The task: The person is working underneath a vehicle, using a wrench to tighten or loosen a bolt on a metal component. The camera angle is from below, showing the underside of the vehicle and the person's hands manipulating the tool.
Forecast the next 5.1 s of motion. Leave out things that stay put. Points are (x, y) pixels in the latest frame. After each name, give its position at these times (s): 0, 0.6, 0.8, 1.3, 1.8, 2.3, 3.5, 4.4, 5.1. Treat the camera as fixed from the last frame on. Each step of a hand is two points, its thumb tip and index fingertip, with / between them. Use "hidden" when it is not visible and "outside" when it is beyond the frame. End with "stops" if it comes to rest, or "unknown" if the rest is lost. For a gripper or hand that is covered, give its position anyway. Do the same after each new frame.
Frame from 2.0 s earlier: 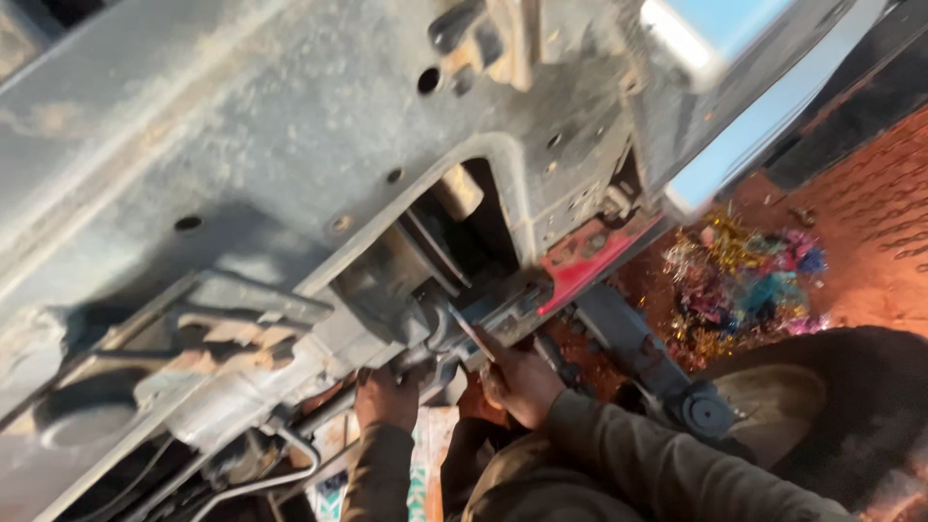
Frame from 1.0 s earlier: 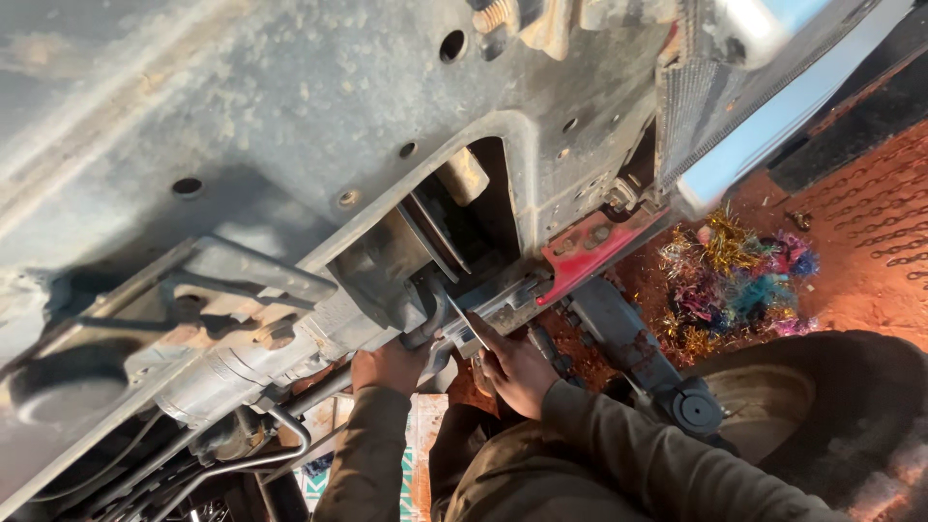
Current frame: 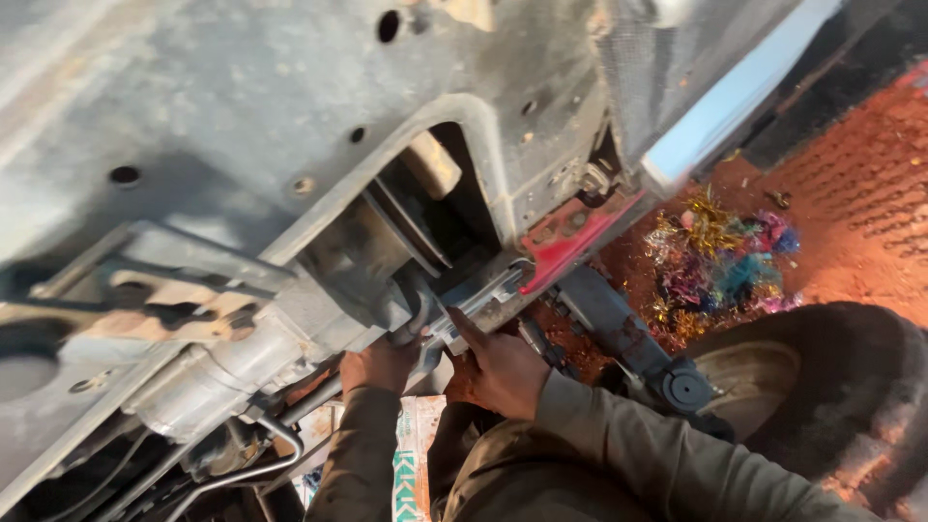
right hand: (464, 360)/(455, 297) (473, 361)/(463, 303) (463, 368)/(457, 304) (480, 359)/(470, 302) (473, 373)/(466, 309) (474, 362)/(459, 300) (482, 348)/(468, 297) (483, 362)/(472, 305) (479, 348)/(467, 303)

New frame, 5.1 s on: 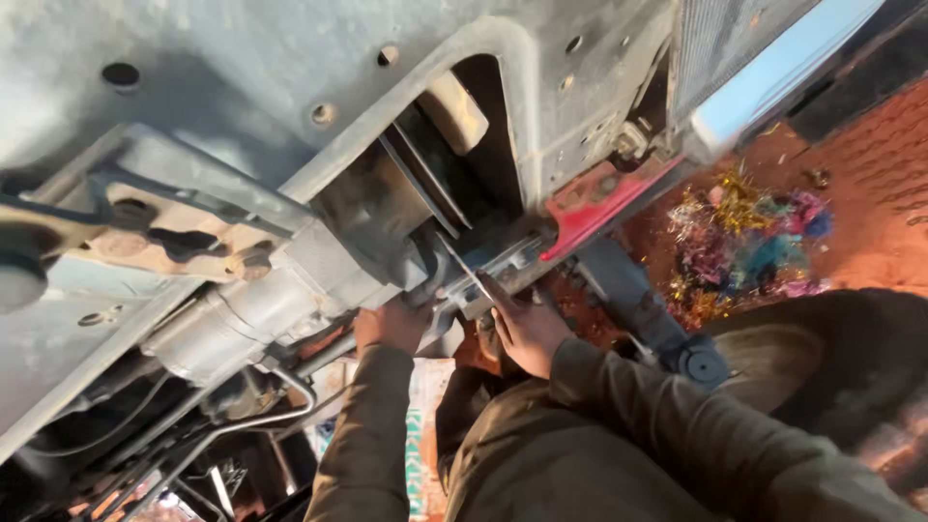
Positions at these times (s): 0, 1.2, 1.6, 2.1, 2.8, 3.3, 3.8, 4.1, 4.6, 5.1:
left hand: (434, 303)/(407, 307) (437, 299)/(405, 284) (438, 298)/(402, 278) (436, 301)/(406, 291) (438, 296)/(404, 279) (437, 298)/(408, 290) (436, 297)/(406, 278) (436, 297)/(406, 286) (438, 296)/(403, 289) (438, 294)/(408, 282)
right hand: (494, 314)/(484, 269) (489, 332)/(488, 269) (505, 312)/(500, 263) (492, 337)/(494, 282) (493, 333)/(488, 278) (491, 334)/(488, 278) (503, 322)/(493, 274) (491, 335)/(489, 276) (502, 328)/(491, 280) (494, 321)/(486, 267)

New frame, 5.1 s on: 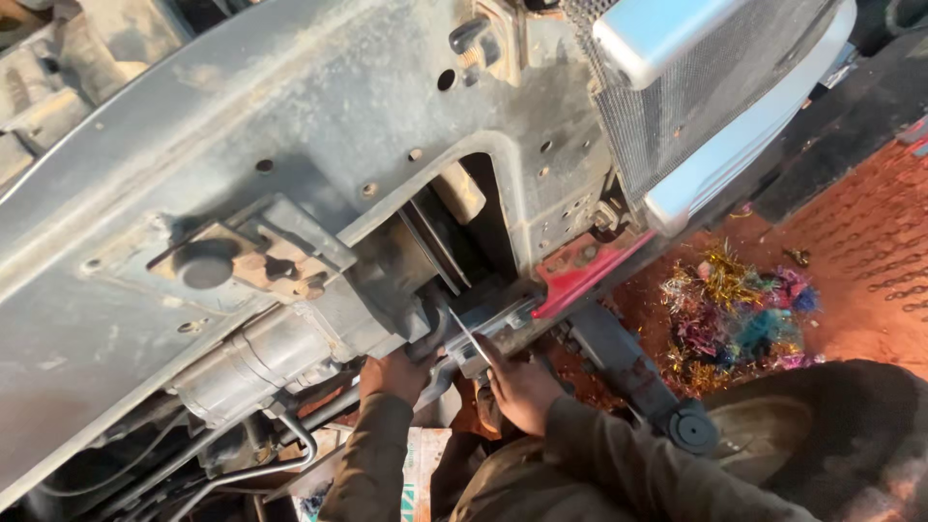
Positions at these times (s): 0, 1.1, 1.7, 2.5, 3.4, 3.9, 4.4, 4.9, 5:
left hand: (438, 354)/(409, 342) (458, 342)/(423, 352) (449, 346)/(418, 366) (447, 345)/(415, 359) (446, 349)/(417, 365) (446, 345)/(413, 364) (444, 360)/(409, 353) (457, 369)/(455, 361) (478, 368)/(479, 360)
right hand: (490, 380)/(483, 328) (495, 383)/(487, 332) (496, 377)/(488, 332) (498, 383)/(491, 336) (490, 384)/(480, 334) (506, 370)/(490, 327) (503, 370)/(499, 321) (502, 383)/(483, 341) (514, 392)/(497, 336)

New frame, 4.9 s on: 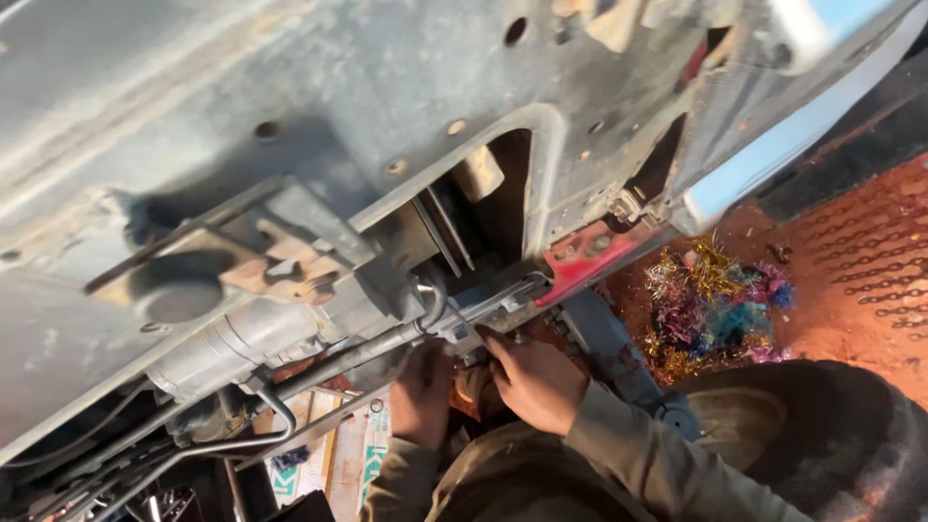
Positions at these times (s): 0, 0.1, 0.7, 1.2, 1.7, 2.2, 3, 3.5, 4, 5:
left hand: (448, 351)/(445, 343) (469, 352)/(470, 343) (413, 344)/(390, 338) (426, 335)/(386, 312) (425, 338)/(393, 315) (424, 337)/(391, 321) stops
right hand: (494, 370)/(478, 325) (505, 378)/(491, 320) (489, 383)/(481, 317) (482, 360)/(473, 310) (486, 351)/(477, 311) (489, 364)/(482, 313) (495, 377)/(483, 316) (498, 367)/(487, 313) stops

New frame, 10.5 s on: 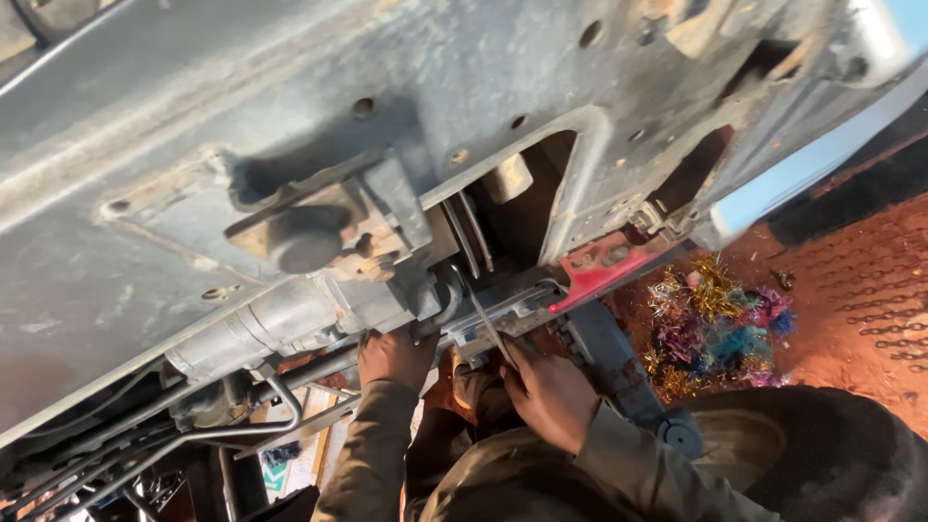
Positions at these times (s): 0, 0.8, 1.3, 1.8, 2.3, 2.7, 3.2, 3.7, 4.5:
right hand: (503, 377)/(497, 331) (492, 383)/(491, 331) (493, 373)/(491, 332) (499, 365)/(493, 313) (490, 359)/(488, 311) (500, 374)/(493, 313) (497, 361)/(496, 311) (501, 369)/(495, 313) (492, 367)/(493, 312)

